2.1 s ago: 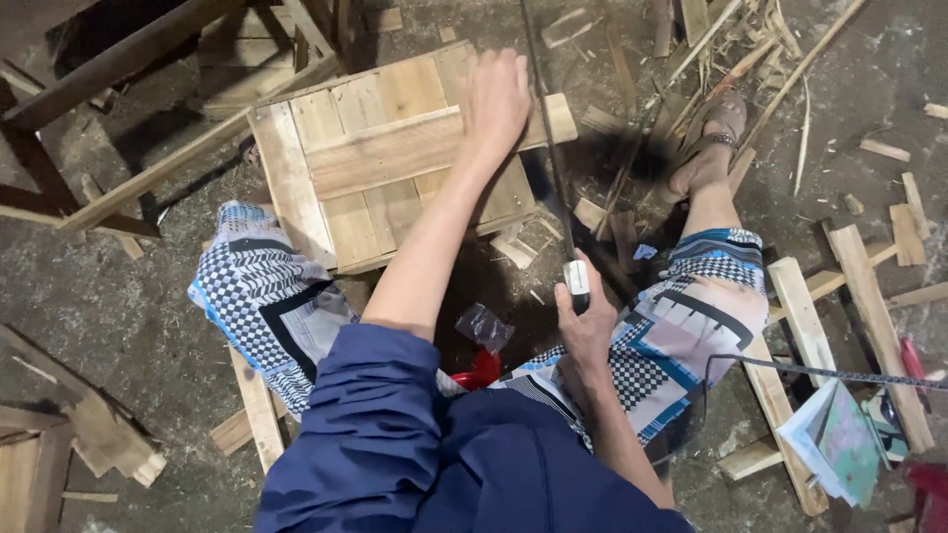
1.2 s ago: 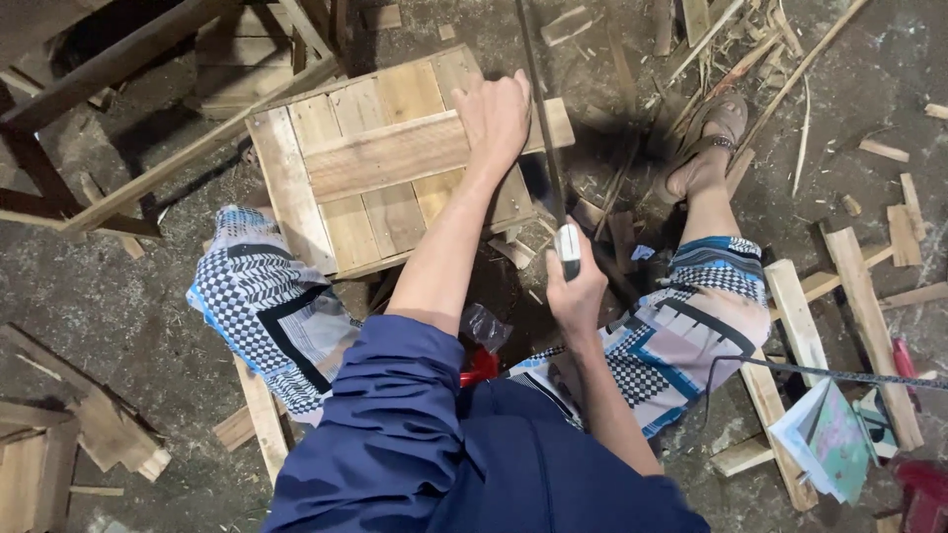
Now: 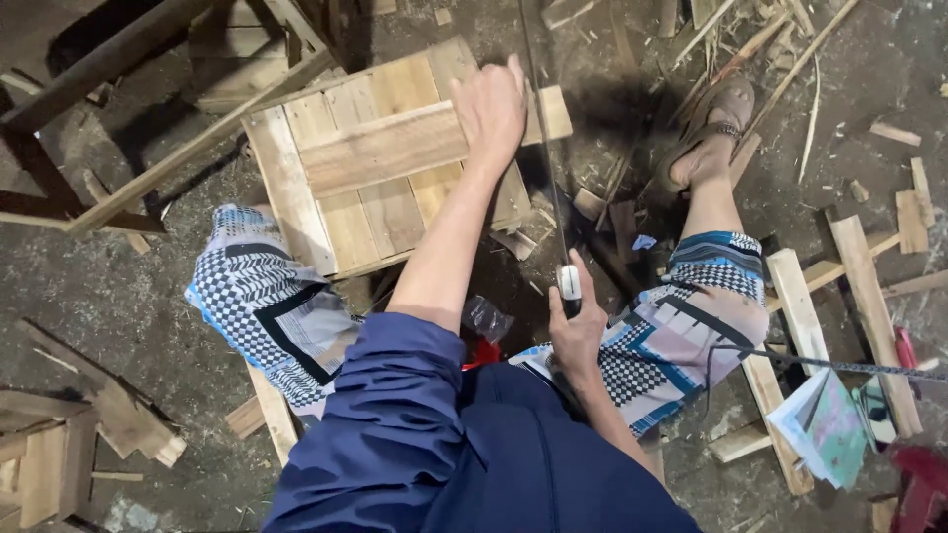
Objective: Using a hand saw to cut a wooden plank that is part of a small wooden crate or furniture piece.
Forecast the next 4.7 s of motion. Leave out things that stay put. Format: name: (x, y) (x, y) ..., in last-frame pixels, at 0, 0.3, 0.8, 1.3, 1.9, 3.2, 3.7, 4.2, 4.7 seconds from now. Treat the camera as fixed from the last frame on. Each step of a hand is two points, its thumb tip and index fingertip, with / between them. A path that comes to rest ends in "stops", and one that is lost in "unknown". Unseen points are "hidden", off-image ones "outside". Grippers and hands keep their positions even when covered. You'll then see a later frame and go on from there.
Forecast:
hand saw with black and white handle: (551, 178) (550, 179) (547, 166) (549, 177) (547, 133) (547, 183) (551, 186) (550, 190) (558, 195)
right hand: (554, 294)/(576, 253) (552, 297)/(574, 256) (547, 279)/(569, 239) (545, 289)/(566, 253) (540, 250)/(566, 212) (552, 293)/(571, 257) (555, 302)/(575, 261) (549, 300)/(568, 266) (556, 314)/(577, 272)

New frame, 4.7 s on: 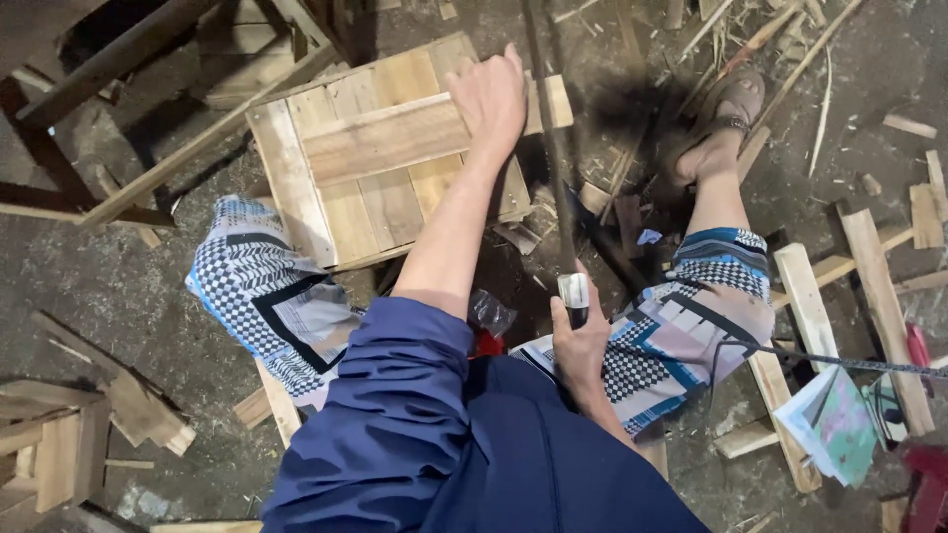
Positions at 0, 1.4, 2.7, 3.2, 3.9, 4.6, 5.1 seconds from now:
hand saw with black and white handle: (558, 187) (548, 102) (544, 110) (554, 161) (560, 169) (563, 173) (563, 160)
right hand: (556, 307)/(577, 265) (551, 221)/(575, 187) (549, 236)/(571, 194) (561, 280)/(578, 238) (553, 289)/(574, 251) (563, 290)/(589, 258) (566, 280)/(588, 255)

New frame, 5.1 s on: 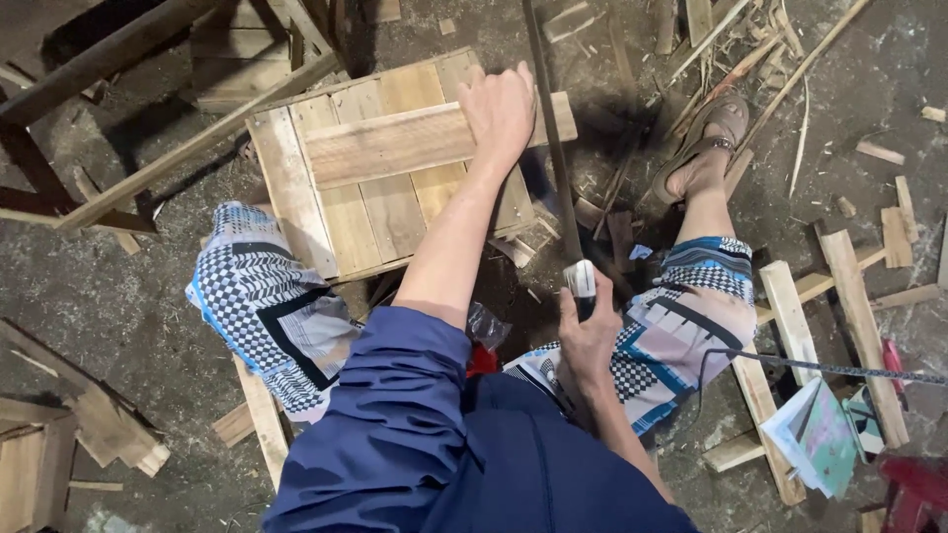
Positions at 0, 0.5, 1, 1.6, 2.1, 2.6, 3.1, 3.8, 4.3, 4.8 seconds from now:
hand saw with black and white handle: (561, 176) (557, 143) (556, 167) (554, 152) (556, 117) (553, 138) (560, 170) (555, 164) (557, 186) (559, 178)
left hand: (524, 68)/(517, 109) (526, 71)/(513, 108) (522, 63)/(510, 107) (519, 66)/(510, 110) (520, 60)/(511, 101) (517, 62)/(509, 96) (520, 57)/(512, 92) (517, 58)/(509, 101) (526, 55)/(511, 89) (529, 71)/(516, 106)
right hand: (563, 293)/(585, 269) (560, 261)/(580, 241) (560, 286)/(577, 266) (559, 269)/(574, 252) (559, 284)/(573, 270) (553, 254)/(569, 236) (558, 282)/(576, 265) (557, 272)/(572, 261) (552, 295)/(567, 285) (549, 308)/(568, 287)

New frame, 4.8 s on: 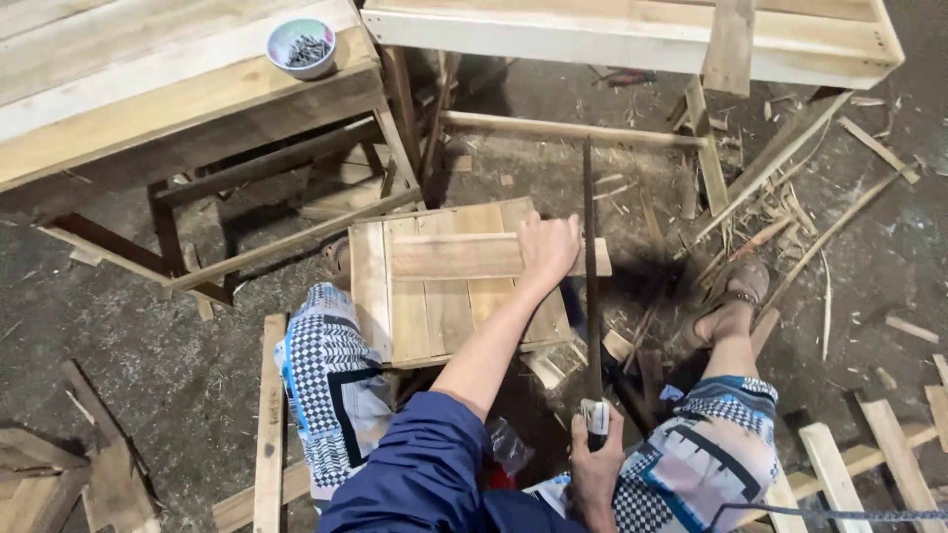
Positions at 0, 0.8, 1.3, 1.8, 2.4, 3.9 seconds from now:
left hand: (573, 218)/(560, 242) (588, 231)/(569, 245) (419, 250)/(403, 238) (419, 259)/(408, 243) (419, 260)/(410, 240) (586, 226)/(568, 245)

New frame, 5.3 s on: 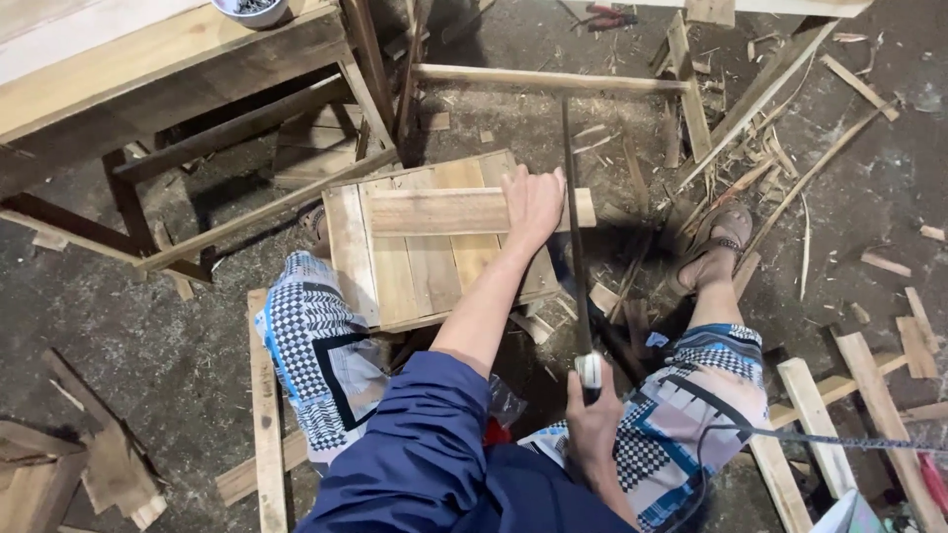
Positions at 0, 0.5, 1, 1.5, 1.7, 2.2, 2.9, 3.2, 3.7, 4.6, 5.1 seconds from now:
hand saw with black and white handle: (578, 262) (575, 225) (575, 200) (576, 206) (578, 242) (575, 210) (575, 261) (572, 213) (578, 231) (568, 259) (570, 276)
right hand: (568, 374)/(587, 356) (564, 330)/(587, 311) (565, 302)/(586, 281) (564, 312)/(587, 291) (566, 348)/(589, 330) (561, 311)/(582, 294) (557, 356)/(578, 335) (554, 318)/(576, 297) (563, 339)/(587, 314) (562, 369)/(582, 338) (563, 385)/(579, 355)

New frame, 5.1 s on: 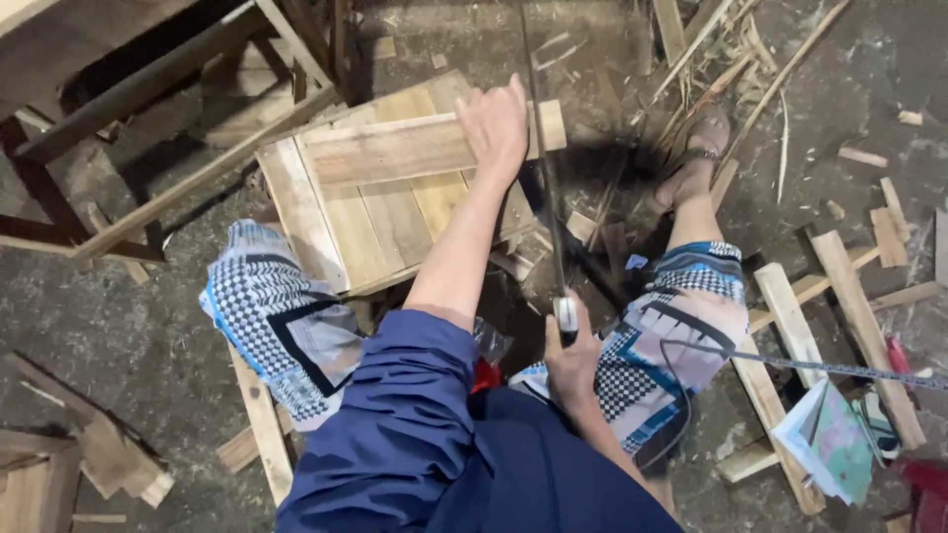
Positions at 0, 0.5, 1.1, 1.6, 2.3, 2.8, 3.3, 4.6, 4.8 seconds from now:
hand saw with black and white handle: (551, 209) (549, 175) (549, 151) (547, 167) (552, 204) (553, 138) (562, 153) (547, 155) (549, 187)
right hand: (552, 323)/(566, 291) (550, 285)/(568, 257) (548, 273)/(568, 238) (546, 289)/(564, 249) (555, 320)/(571, 286) (552, 261)/(571, 227) (550, 268)/(575, 238) (546, 271)/(565, 240) (549, 302)/(565, 269)

